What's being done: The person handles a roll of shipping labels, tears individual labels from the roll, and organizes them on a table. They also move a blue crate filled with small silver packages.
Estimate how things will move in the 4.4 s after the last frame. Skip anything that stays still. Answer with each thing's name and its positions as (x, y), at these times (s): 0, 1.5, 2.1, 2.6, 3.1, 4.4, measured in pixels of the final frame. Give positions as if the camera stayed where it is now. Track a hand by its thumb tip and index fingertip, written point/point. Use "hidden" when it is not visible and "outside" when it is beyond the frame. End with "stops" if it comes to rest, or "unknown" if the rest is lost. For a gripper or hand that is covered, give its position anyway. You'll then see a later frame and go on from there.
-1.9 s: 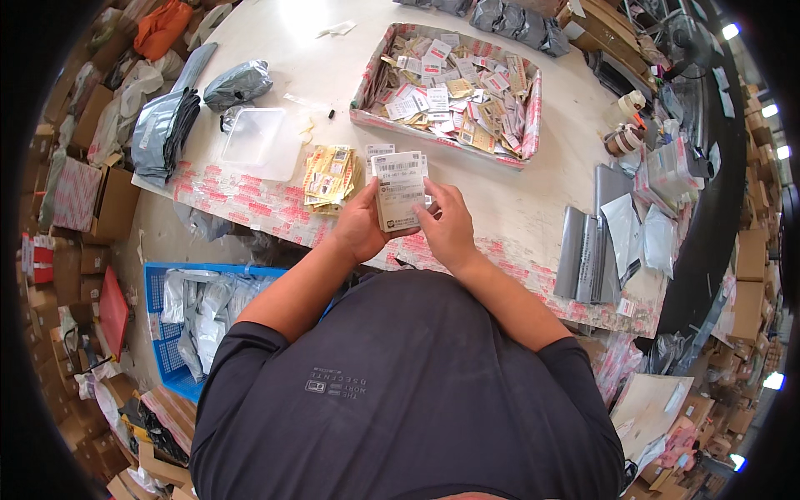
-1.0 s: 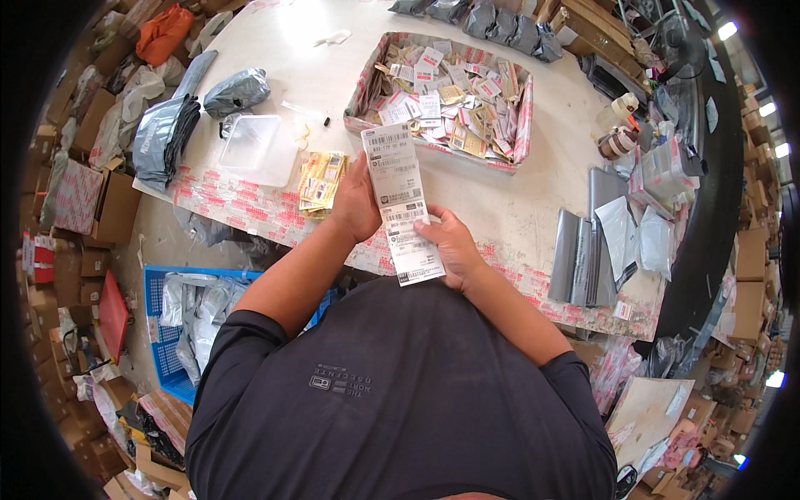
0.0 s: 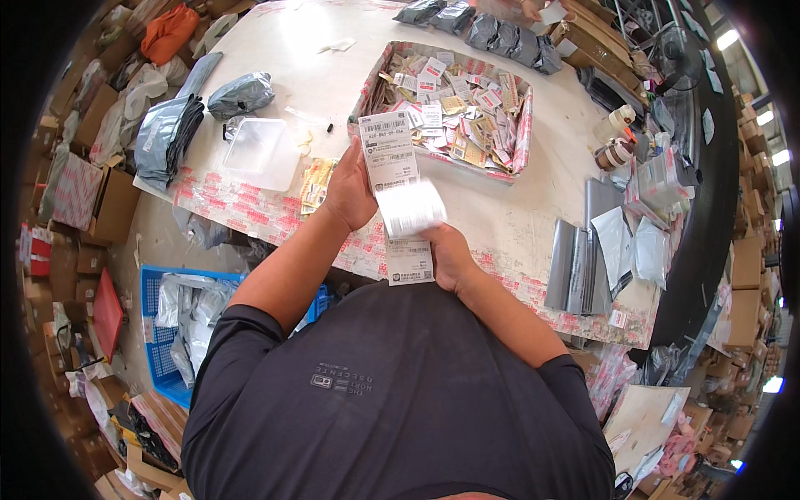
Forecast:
stack of white shipping labels: (398, 190) (396, 192) (394, 192) (393, 191) (397, 202) (346, 199)
left hand: (357, 138)/(395, 137) (357, 140)/(394, 138) (352, 138)/(392, 136) (350, 139)/(392, 140) (362, 150)/(397, 149) (340, 198)/(347, 194)
right hand: (419, 221)/(403, 224) (413, 219)/(401, 219) (414, 222)/(400, 223) (414, 217)/(401, 219) (417, 217)/(402, 220) (446, 199)/(453, 191)

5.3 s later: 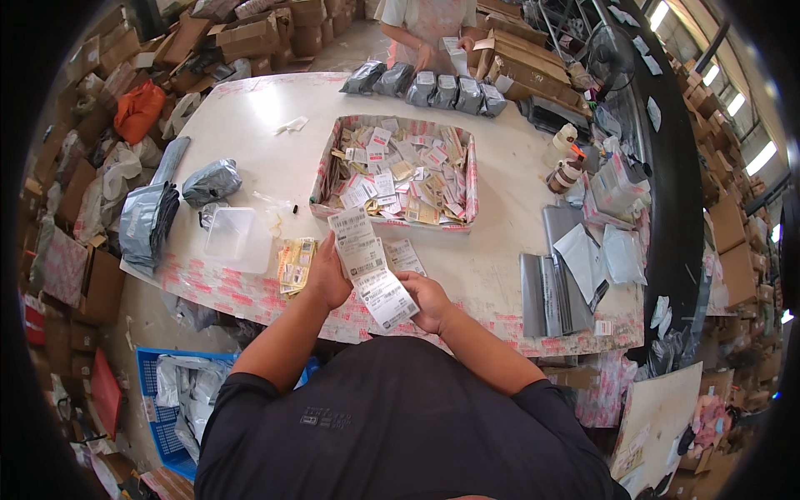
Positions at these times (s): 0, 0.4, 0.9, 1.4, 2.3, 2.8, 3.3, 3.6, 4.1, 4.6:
stack of white shipping labels: (368, 265) (370, 258) (365, 257) (364, 255) (361, 249) (363, 255) (362, 253) (363, 255) stops
left hand: (334, 232)/(364, 227) (333, 215)/(363, 210) (326, 215)/(358, 210) (326, 214)/(357, 210) (322, 212)/(353, 206) (322, 211)/(356, 210) (324, 213)/(356, 209) (324, 215)/(354, 210) (323, 216)/(353, 210) (332, 224)/(346, 222)

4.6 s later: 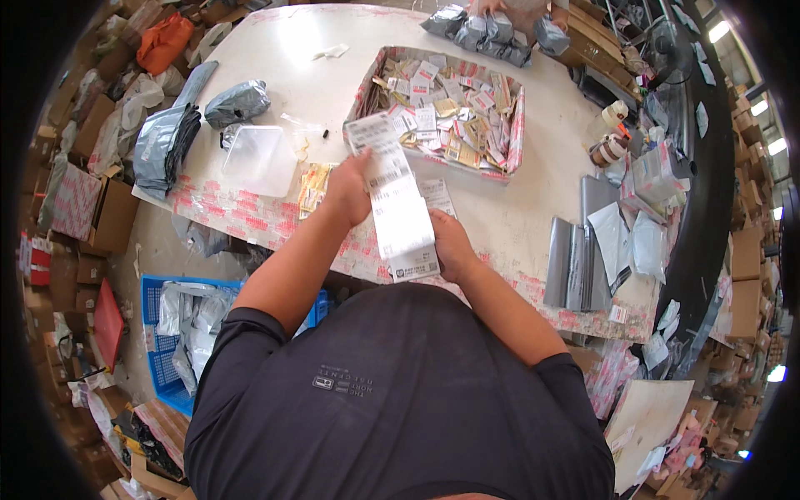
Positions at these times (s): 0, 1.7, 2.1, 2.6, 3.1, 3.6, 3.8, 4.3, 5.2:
stack of white shipping labels: (391, 190) (400, 207) (398, 190) (379, 183) (371, 172) (423, 229) (427, 230) (381, 211) (399, 238)
stack of white shipping labels: hidden hidden hidden hidden hidden hidden hidden (424, 228) (450, 224)
left hand: (367, 149)/(382, 148) (373, 174)/(387, 170) (378, 146)/(388, 146) (353, 131)/(365, 131) (335, 118)/(352, 114) (403, 239)/(412, 229) (414, 244)/(422, 232) (370, 185)/(397, 180) (395, 216)/(416, 224)
right hand: (419, 215)/(406, 214) (424, 227)/(413, 207) (416, 230)/(422, 196) (416, 222)/(401, 227) (418, 219)/(406, 228) (446, 207)/(430, 212) (432, 237)/(425, 213) (432, 251)/(437, 203) (452, 227)/(448, 215)

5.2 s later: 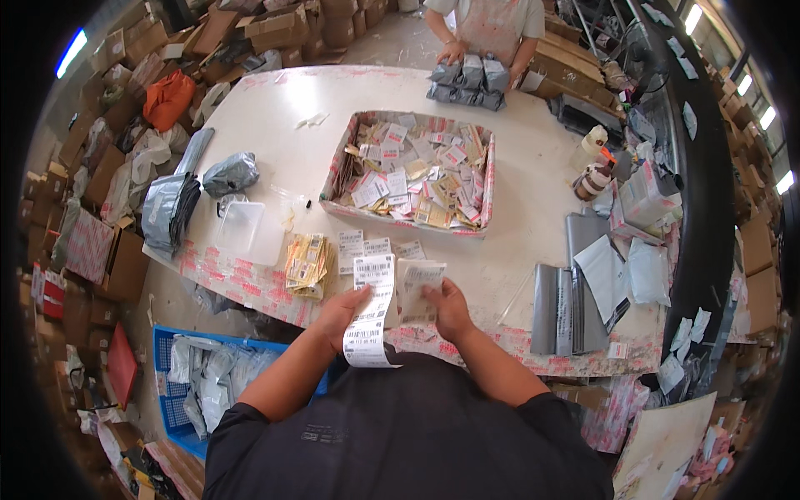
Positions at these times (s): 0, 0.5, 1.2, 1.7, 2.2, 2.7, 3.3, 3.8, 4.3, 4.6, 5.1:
stack of white shipping labels: (370, 306) (332, 310) (367, 270) (384, 264) (397, 257) (404, 266) (398, 290) (408, 316) (425, 296) (423, 330) (463, 285)
stack of white shipping labels: (420, 289) (437, 269) stops
left hand: (364, 286)/(387, 291) (310, 280)/(328, 274) (325, 227)/(358, 225) (345, 219)/(374, 213) (356, 216)/(379, 215) (376, 219)/(397, 219) (385, 265)/(384, 253) (395, 305)/(400, 295) (409, 283)/(403, 270) (418, 309)/(424, 311) (414, 287)/(410, 285)
right hand: (423, 292)/(420, 280) (440, 269)/(453, 245) (405, 286)/(392, 293) (412, 295)/(405, 295) (419, 294)/(412, 287) (428, 284)/(419, 272) (411, 322)/(413, 301) (424, 329)/(431, 293) (440, 334)/(445, 310) (436, 334)/(445, 301) (468, 293)/(482, 270)

